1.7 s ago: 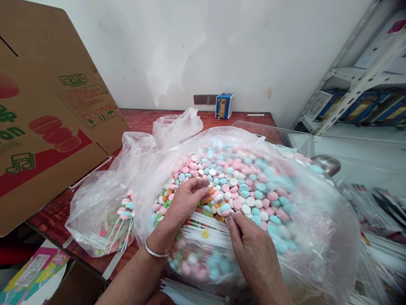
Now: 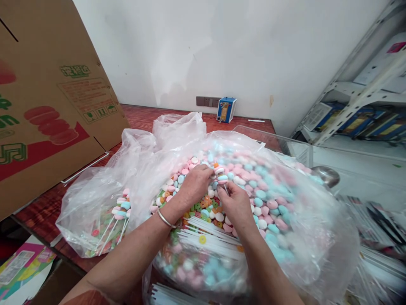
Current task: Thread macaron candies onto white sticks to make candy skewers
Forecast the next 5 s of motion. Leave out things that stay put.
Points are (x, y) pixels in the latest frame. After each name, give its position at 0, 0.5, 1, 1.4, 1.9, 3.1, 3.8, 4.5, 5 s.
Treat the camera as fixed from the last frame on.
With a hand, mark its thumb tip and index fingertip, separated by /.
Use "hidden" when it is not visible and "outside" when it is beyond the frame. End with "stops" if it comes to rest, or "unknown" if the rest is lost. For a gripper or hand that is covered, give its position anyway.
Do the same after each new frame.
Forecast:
white stick with stacked candies: (223, 180) (211, 173) (223, 187) (230, 188) (224, 212) (218, 218) (206, 221) (205, 228) (177, 234)
orange gummy ring: (216, 165) (203, 159) (220, 166) (228, 167) (213, 188) (210, 195) (202, 198) hidden hidden
blue and white macaron candy: hidden (198, 174) (211, 197) (215, 196) (202, 186) (208, 189) (202, 190) (201, 199) (166, 202)
left hand: (211, 178)/(215, 181) (198, 173)/(199, 173) (215, 194)/(212, 183) (213, 195)/(213, 184) (204, 188)/(198, 174) (211, 192)/(206, 172) (210, 187)/(212, 184) (206, 189)/(204, 180) (177, 195)/(174, 181)
right hand: (220, 186)/(217, 193) (210, 182)/(207, 180) (215, 195)/(214, 192) (221, 195)/(218, 189) (220, 219)/(212, 225) (216, 221)/(209, 228) (209, 235)/(203, 245) (212, 239)/(201, 244) (182, 249)/(174, 254)

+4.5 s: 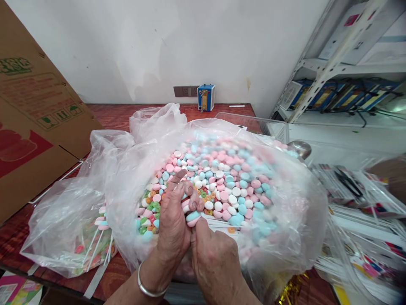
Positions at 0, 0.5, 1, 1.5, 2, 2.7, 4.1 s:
white stick with stacked candies: (193, 219) (167, 231) (135, 224) (107, 218) stops
white skewer stick: hidden hidden hidden hidden (252, 201) (227, 191) (239, 201)
blue and white macaron candy: (185, 192) (147, 202) hidden hidden hidden hidden hidden
left hand: (188, 181)/(185, 173) (156, 194)/(152, 180) (114, 186)/(109, 186) (79, 197)/(88, 188) (183, 197)/(189, 197) (209, 197)/(215, 198) (219, 204)/(214, 196)
right hand: (202, 229)/(191, 235) (173, 246)/(165, 252) (204, 218)/(202, 220) (208, 214)/(202, 211) (254, 210)/(247, 194) (228, 196)/(227, 198) (237, 210)/(227, 204)

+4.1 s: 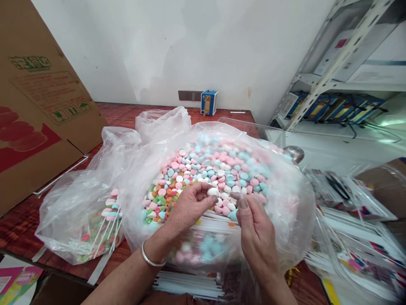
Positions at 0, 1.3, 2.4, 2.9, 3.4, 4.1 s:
white skewer stick: (240, 195) (221, 210) (202, 198) (202, 198) (204, 198) (207, 201)
pink and white macaron candy: (213, 193) (214, 192) (198, 196) stops
left hand: (221, 197)/(217, 191) (218, 195)/(216, 189) (185, 188)/(188, 189) (182, 192)/(187, 192) (192, 190)/(190, 190) (194, 184)/(194, 184)
right hand: (237, 202)/(228, 198) (223, 215)/(217, 228) (213, 205)/(211, 211) (209, 202)/(207, 210) (207, 200)/(209, 214) (211, 206)/(205, 198)

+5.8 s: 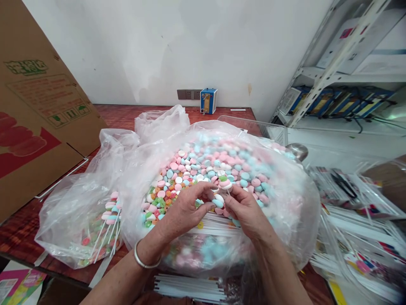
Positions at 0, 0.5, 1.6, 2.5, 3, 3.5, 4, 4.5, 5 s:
white skewer stick: (227, 192) (223, 196) (222, 199) (223, 199) (215, 213) (216, 214) (215, 213) (213, 207) (211, 202)
pink and white macaron candy: (225, 185) (220, 188) (219, 191) (221, 191) (213, 204) (213, 206) (211, 204) (210, 200) (207, 198)
green gummy ring: (223, 178) (218, 181) (216, 184) (219, 182) (207, 197) (207, 199) (207, 198) (208, 196) (203, 194)
blue and white macaron candy: (218, 201) (218, 199) (213, 204) (212, 199) (199, 183) (200, 186) (202, 188) (207, 192) (199, 190)
left hand: (212, 203)/(219, 189) (217, 203)/(217, 185) (213, 204)/(213, 204) (214, 205)/(214, 191) (203, 186)/(196, 181) (205, 190)/(201, 179) (204, 195)/(207, 186) (202, 200)/(211, 186) (167, 192)/(172, 192)
right hand: (220, 193)/(217, 194) (220, 197)/(218, 203) (219, 201)/(219, 210) (214, 201)/(211, 195) (214, 216)/(216, 235) (216, 214)/(207, 223) (213, 212)/(207, 224) (210, 204)/(208, 218) (210, 203)/(213, 213)

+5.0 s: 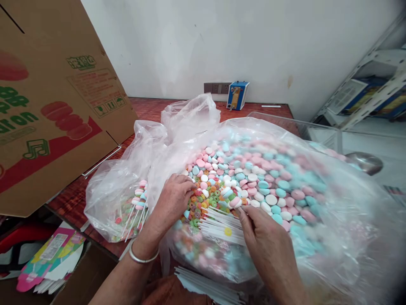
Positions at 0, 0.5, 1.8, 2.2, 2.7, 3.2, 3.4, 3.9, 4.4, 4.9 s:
white skewer stick: (240, 208) (228, 211) (231, 220) (255, 212) (247, 208) (246, 212) (246, 212) (232, 206) (228, 209) (251, 186)
pink and white macaron candy: (235, 202) (224, 206) (227, 213) (251, 204) (242, 200) (240, 204) (241, 206) (224, 195) (226, 204) (248, 179)
green gummy ring: (231, 197) (219, 200) (225, 209) (246, 198) (238, 196) (236, 199) (237, 200) (221, 190) (234, 180) (245, 173)
blue and white macaron candy: (227, 192) (215, 195) (223, 205) (242, 194) (235, 190) (232, 193) (233, 194) (219, 184) (224, 194) (242, 168)
orange gummy ring: hidden hidden hidden hidden (225, 181) (227, 185) (229, 188) (217, 176) (230, 168) (238, 163)
left hand: (192, 188)/(197, 190) (208, 193)/(208, 190) (223, 203)/(219, 200) (223, 188)/(225, 193) (227, 179)/(224, 180) (231, 184)/(226, 182) (232, 186)/(229, 184) (221, 168)/(227, 174) (225, 180)/(231, 192) (221, 178)/(228, 178)
right hand: (241, 210)/(240, 220) (231, 212)/(228, 221) (233, 219)/(227, 230) (257, 213)/(254, 224) (254, 216)/(244, 212) (253, 221)/(242, 213) (252, 221)/(241, 214) (239, 219)/(227, 209) (229, 215)/(220, 220) (248, 186)/(241, 191)

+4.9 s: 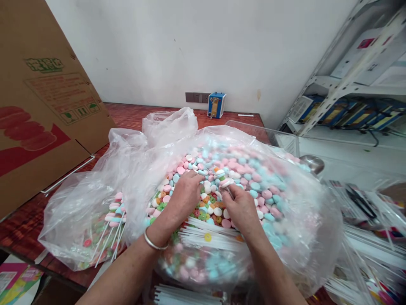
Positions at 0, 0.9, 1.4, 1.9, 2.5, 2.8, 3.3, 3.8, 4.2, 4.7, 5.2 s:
white skewer stick: (228, 190) (257, 198) (267, 210) (271, 213) (267, 216) (260, 219) (259, 221) (250, 218) (238, 244) (241, 244) (238, 239)
pink and white macaron candy: (225, 183) (256, 189) (266, 200) (270, 203) (267, 205) (257, 209) (256, 209) (248, 208) (235, 234) (238, 234) (236, 229)
green gummy ring: (222, 178) (255, 182) (265, 193) (270, 195) (266, 197) (256, 201) (255, 202) (246, 201) (232, 224) stops
blue and white macaron candy: (219, 174) (254, 175) (265, 187) (270, 188) (266, 190) (254, 192) (254, 193) (244, 193) (228, 217) (232, 217) (232, 215)
orange gummy ring: (216, 169) (252, 168) (263, 179) (269, 181) (265, 181) (252, 184) (252, 185) (241, 185) (224, 208) (229, 209) (230, 208)
blue and white macaron candy: hidden hidden hidden hidden (241, 204) (243, 214) (240, 216) (234, 211) (220, 195) (224, 200) (227, 202)
left hand: (201, 184)/(208, 184) (215, 205)/(217, 209) (218, 207)/(221, 209) (230, 201)/(234, 202) (237, 212)/(242, 211) (250, 220)/(248, 205) (245, 219)/(243, 208) (242, 220)/(242, 206) (228, 203)/(224, 192) (227, 208)/(228, 194) (230, 210)/(232, 199)
right hand: (225, 190)/(220, 195) (244, 198)/(245, 198) (254, 210)/(255, 209) (260, 212)/(257, 207) (257, 216)/(254, 208) (249, 218)/(245, 213) (245, 219)/(242, 212) (246, 218)/(241, 225) (240, 247)/(235, 265) (244, 241)/(230, 256) (238, 233)/(224, 241)

